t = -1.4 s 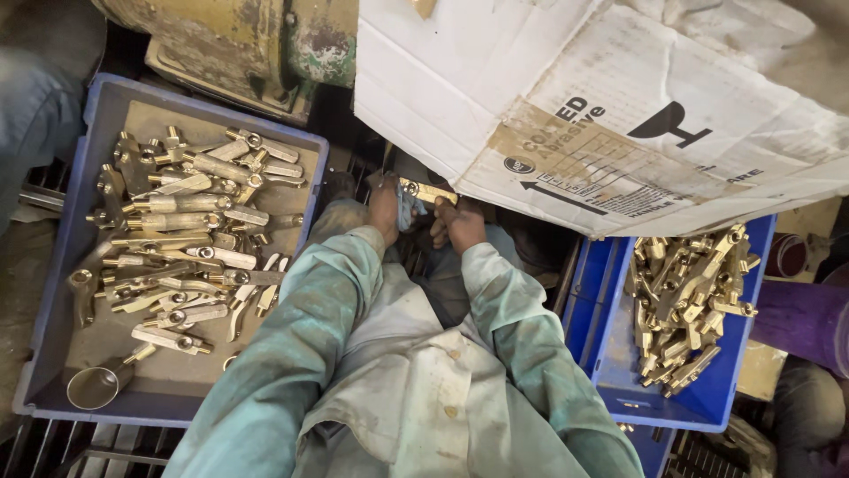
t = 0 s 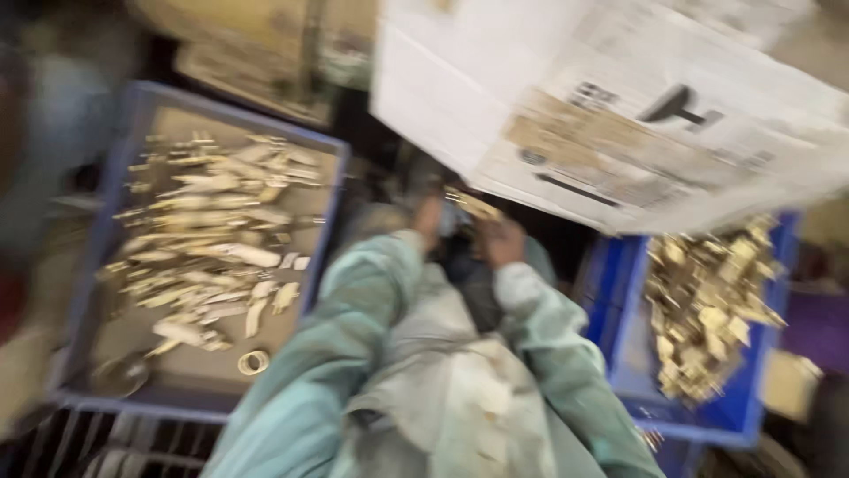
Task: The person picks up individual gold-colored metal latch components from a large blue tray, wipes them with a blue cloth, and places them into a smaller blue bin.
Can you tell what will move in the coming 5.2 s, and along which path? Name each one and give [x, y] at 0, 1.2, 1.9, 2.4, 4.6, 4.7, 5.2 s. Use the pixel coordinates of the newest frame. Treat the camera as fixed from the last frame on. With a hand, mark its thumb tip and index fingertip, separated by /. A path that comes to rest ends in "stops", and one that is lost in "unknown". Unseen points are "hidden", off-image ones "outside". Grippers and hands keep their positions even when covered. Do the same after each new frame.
gold metal latch handle: [471, 204] [547, 296] [465, 200] [463, 200] hidden hidden hidden
blue cloth: [450, 218] [491, 310] [439, 220] [440, 217] hidden hidden hidden
left hand: [440, 174]/[461, 194] [485, 282]/[498, 261] [446, 193]/[449, 196] [443, 194]/[448, 195] [333, 173]/[326, 164] [364, 171]/[357, 163] [415, 186]/[408, 181]
right hand: [488, 217]/[482, 227] [582, 320]/[586, 282] [476, 211]/[475, 223] [473, 209]/[468, 222] [688, 354]/[691, 370] [690, 354]/[684, 367] [723, 365]/[716, 350]

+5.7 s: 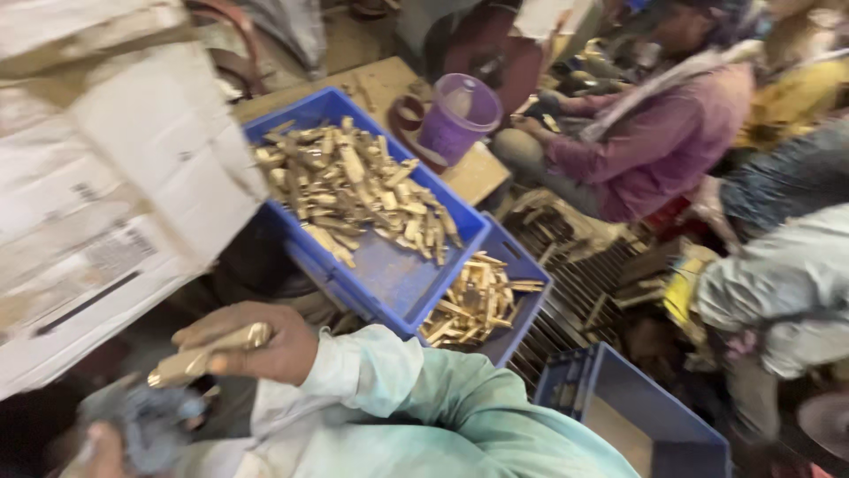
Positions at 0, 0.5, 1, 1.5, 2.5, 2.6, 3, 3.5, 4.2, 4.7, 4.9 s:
gold metal latch handle: [210, 355] [191, 363] [196, 328] [186, 326] [167, 339] [167, 341] [172, 336] [199, 323] [165, 357] [175, 352] [192, 331]
blue cloth: [149, 418] [153, 400] [187, 355] [181, 352] [174, 362] [174, 363] [178, 358] [195, 346] [139, 398] [143, 391] [180, 362]
left hand: [131, 392]/[149, 371] [116, 373]/[133, 358] [141, 336]/[174, 330] [140, 341]/[162, 333] [128, 361]/[150, 353] [127, 362]/[149, 354] [136, 352]/[156, 344] [153, 338]/[176, 326] [83, 394]/[113, 364] [101, 366]/[130, 356] [132, 343]/[152, 333]
right hand: [219, 366]/[207, 341] [234, 372]/[237, 368] [210, 331]/[230, 337] [200, 324]/[214, 335] [176, 336]/[190, 343] [177, 335]/[191, 344] [180, 333]/[188, 338] [204, 323]/[218, 336] [210, 356]/[199, 331] [223, 322]/[226, 355] [212, 336]/[222, 340]

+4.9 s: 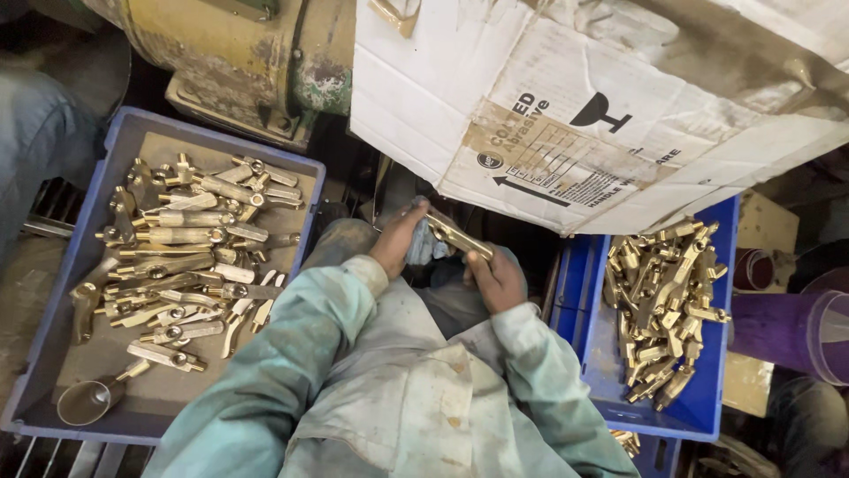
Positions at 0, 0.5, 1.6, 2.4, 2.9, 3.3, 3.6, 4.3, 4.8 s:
gold metal latch handle: [458, 236] [442, 220] [415, 213] [435, 220] [444, 222] [460, 221] [497, 263] [452, 237] [443, 219]
blue cloth: [424, 243] [417, 230] [396, 228] [413, 232] [420, 233] [430, 238] [451, 279] [422, 247] [416, 229]
left hand: [419, 204]/[430, 210] [405, 195]/[419, 207] [381, 199]/[396, 207] [402, 203]/[414, 209] [405, 198]/[422, 213] [418, 195]/[435, 209] [442, 263]/[448, 244] [416, 201]/[428, 211] [405, 194]/[420, 208]
right hand: [473, 256]/[469, 262] [449, 227]/[448, 241] [423, 221]/[422, 228] [441, 225]/[438, 241] [451, 228]/[447, 243] [470, 229]/[469, 235] [524, 277]/[524, 249] [465, 256]/[465, 249] [446, 224]/[450, 229]

